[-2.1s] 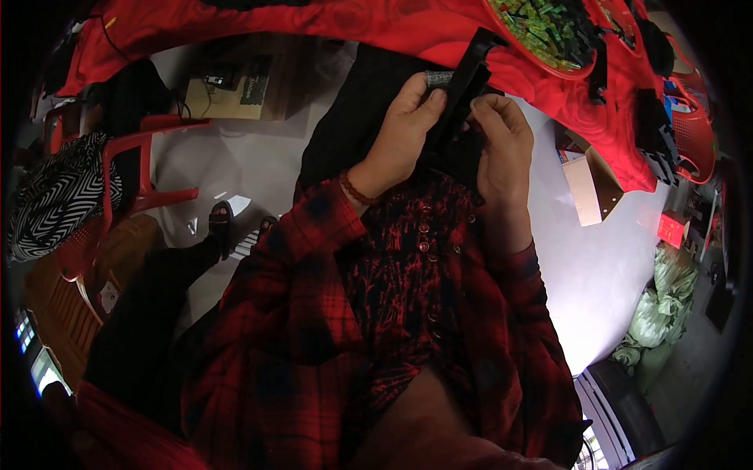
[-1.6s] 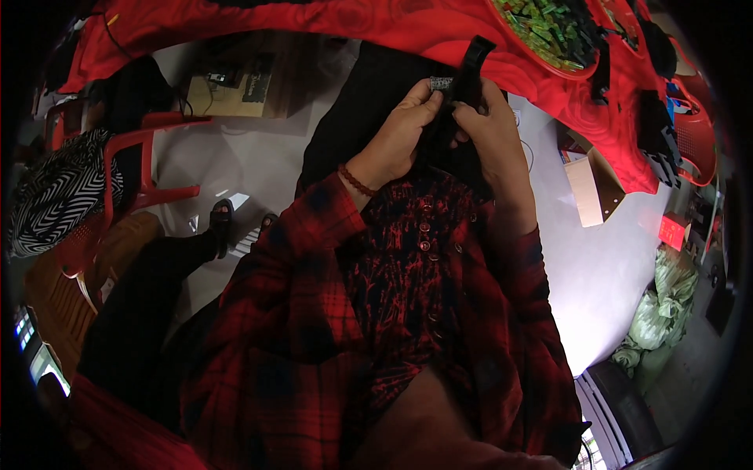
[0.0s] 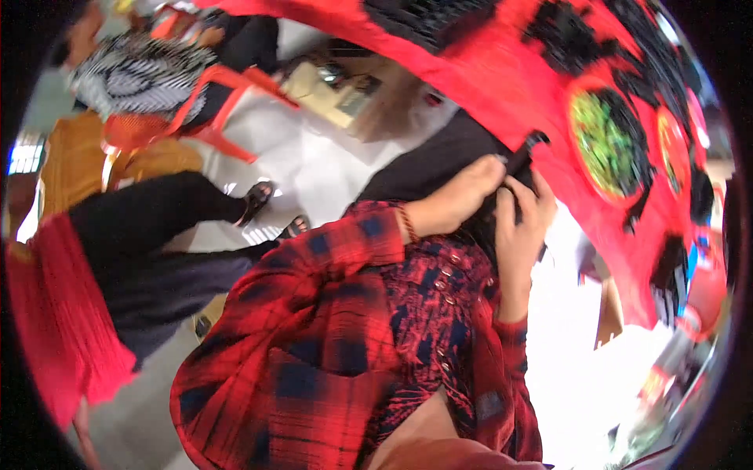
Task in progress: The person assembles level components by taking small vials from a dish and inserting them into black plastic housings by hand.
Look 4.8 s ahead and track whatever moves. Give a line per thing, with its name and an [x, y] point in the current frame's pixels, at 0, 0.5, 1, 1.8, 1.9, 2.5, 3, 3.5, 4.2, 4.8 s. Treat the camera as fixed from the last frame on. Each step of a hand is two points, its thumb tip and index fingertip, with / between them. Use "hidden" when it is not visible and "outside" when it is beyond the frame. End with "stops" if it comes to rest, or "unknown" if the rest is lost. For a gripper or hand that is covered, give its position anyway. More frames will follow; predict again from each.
long black plastic level housing: [500, 182] [508, 181] [503, 186] [507, 192] [505, 190] [508, 176] [509, 170] [513, 169] [514, 190] [510, 203]
left hand: [499, 163]/[511, 175] [499, 167]/[513, 184] [496, 175]/[506, 191] [502, 181]/[512, 195] [501, 171]/[511, 183] [497, 158]/[512, 177] [500, 159]/[518, 169] [503, 163]/[520, 170] [511, 194]/[521, 192] [505, 206]/[509, 214]
right hand: [505, 194]/[511, 181] [505, 205]/[512, 189] [506, 208]/[512, 193] [500, 209]/[505, 203] [498, 206]/[504, 202] [496, 196]/[503, 189] [509, 189]/[514, 181] [509, 188]/[515, 182] [564, 181]/[565, 169] [550, 178]/[542, 159]

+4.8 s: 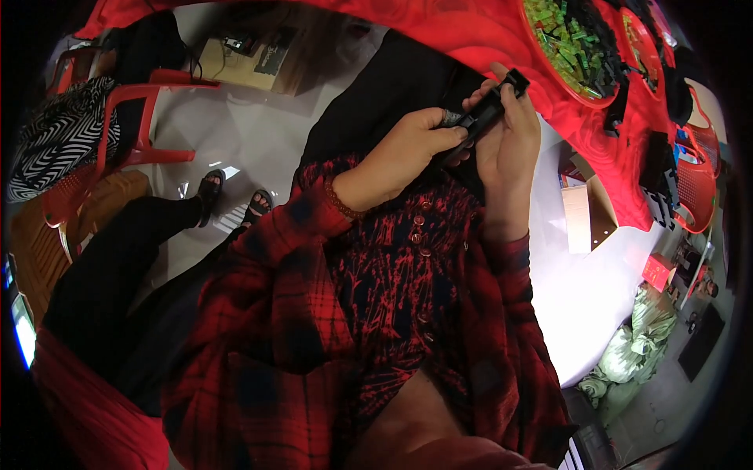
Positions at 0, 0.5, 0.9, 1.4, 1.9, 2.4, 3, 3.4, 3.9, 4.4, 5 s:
long black plastic level housing: [468, 125] [468, 128] [470, 129] [464, 136] [464, 132] [454, 122] [444, 114] [447, 111] [446, 112] [445, 112] [461, 114]
long black plastic level housing: [616, 105] [616, 105] [616, 105] [616, 105] [616, 105] [616, 105] [616, 105] [616, 102] [640, 124] [623, 116] [623, 118]
left hand: [463, 129]/[470, 137] [466, 130]/[467, 134] [469, 130]/[465, 137] [470, 131]/[468, 136] [449, 111]/[476, 122] [440, 101]/[462, 105] [428, 103]/[453, 106] [430, 103]/[455, 108] [430, 98]/[455, 108] [425, 101]/[452, 112] [450, 111]/[474, 105]
right hand: [510, 87]/[494, 66] [495, 93]/[492, 69] [497, 94]/[495, 76] [494, 97]/[493, 78] [494, 76]/[484, 72] [479, 107]/[473, 90] [544, 107]/[543, 88] [600, 119]/[622, 119] [619, 148]/[644, 156] [613, 132]/[635, 138] [511, 116]/[508, 97]

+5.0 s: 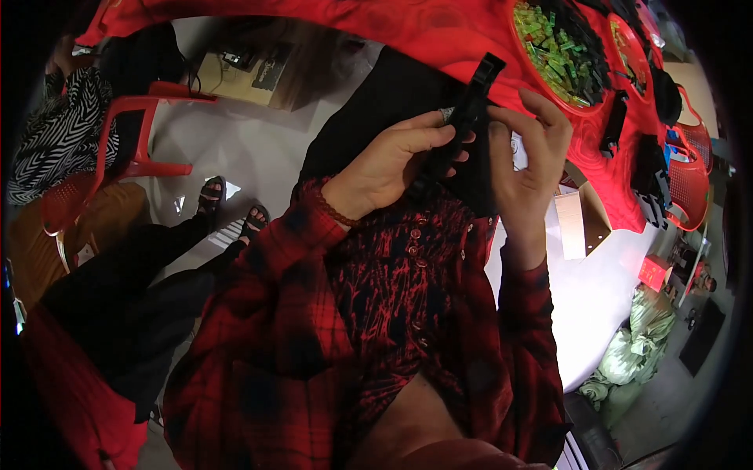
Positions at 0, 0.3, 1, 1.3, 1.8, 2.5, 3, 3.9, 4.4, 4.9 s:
long black plastic level housing: [456, 127] [451, 133] [444, 131] [443, 135] [440, 133] [443, 138] [453, 138] [457, 153] stops
left hand: [446, 125]/[468, 119] [449, 138]/[468, 123] [441, 135]/[432, 127] [446, 136]/[449, 134] [439, 131]/[433, 132] [447, 131]/[437, 128] [450, 133]/[446, 136] [454, 150]/[454, 156] [448, 163]/[465, 156] [461, 150]/[466, 157]
right hand: [504, 128]/[502, 110] [486, 114]/[482, 100] [452, 121]/[458, 110] [454, 127]/[456, 118] [448, 126]/[452, 120] [456, 127]/[455, 121] [495, 98]/[506, 84] [489, 110]/[500, 97] [500, 102]/[508, 77] [490, 100]/[503, 76]

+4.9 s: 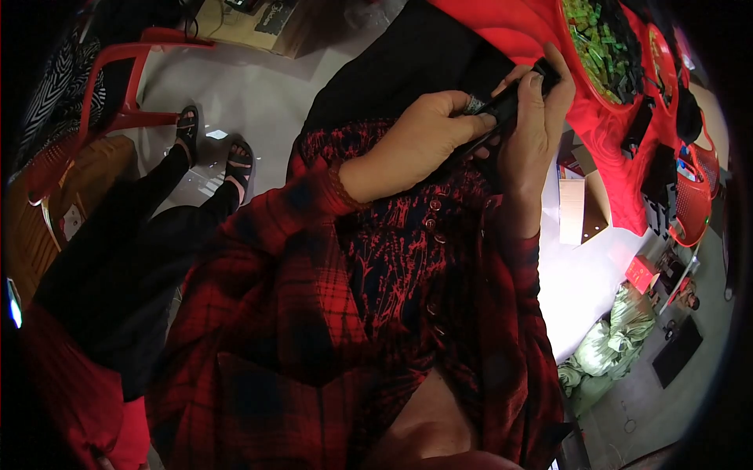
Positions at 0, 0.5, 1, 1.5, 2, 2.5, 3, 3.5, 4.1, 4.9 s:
long black plastic level housing: [487, 122] [485, 123] [489, 76] outside outside outside outside outside outside [492, 20]
small green level vial: hidden hidden hidden hidden hidden outside hidden hidden outside [509, 3]
left hand: [492, 119]/[495, 127] [487, 129]/[486, 135] [496, 77]/[504, 82] outside outside outside outside [497, 1]/outside outside [495, 22]/[474, 16]
right hand: [534, 73]/[546, 52] [522, 84]/[537, 58] [526, 28]/[537, 20] [586, 18]/[587, 16] [577, 8]/[580, 15] outside outside outside outside outside

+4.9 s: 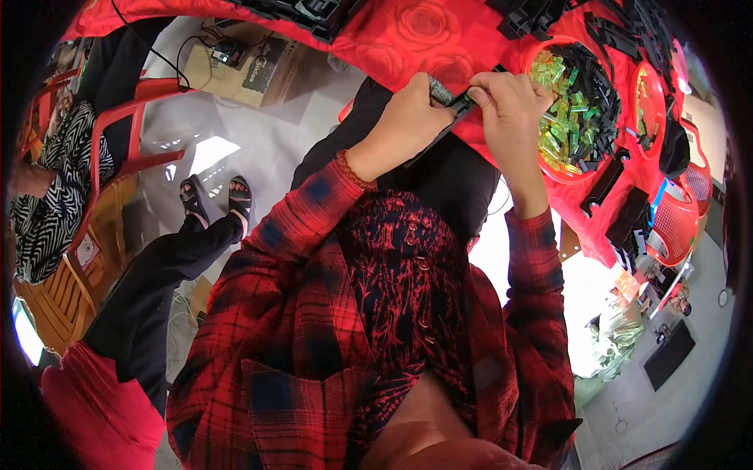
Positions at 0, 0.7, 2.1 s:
left hand: [454, 112]/[436, 102] [454, 113]/[437, 102] [429, 102]/[444, 134]

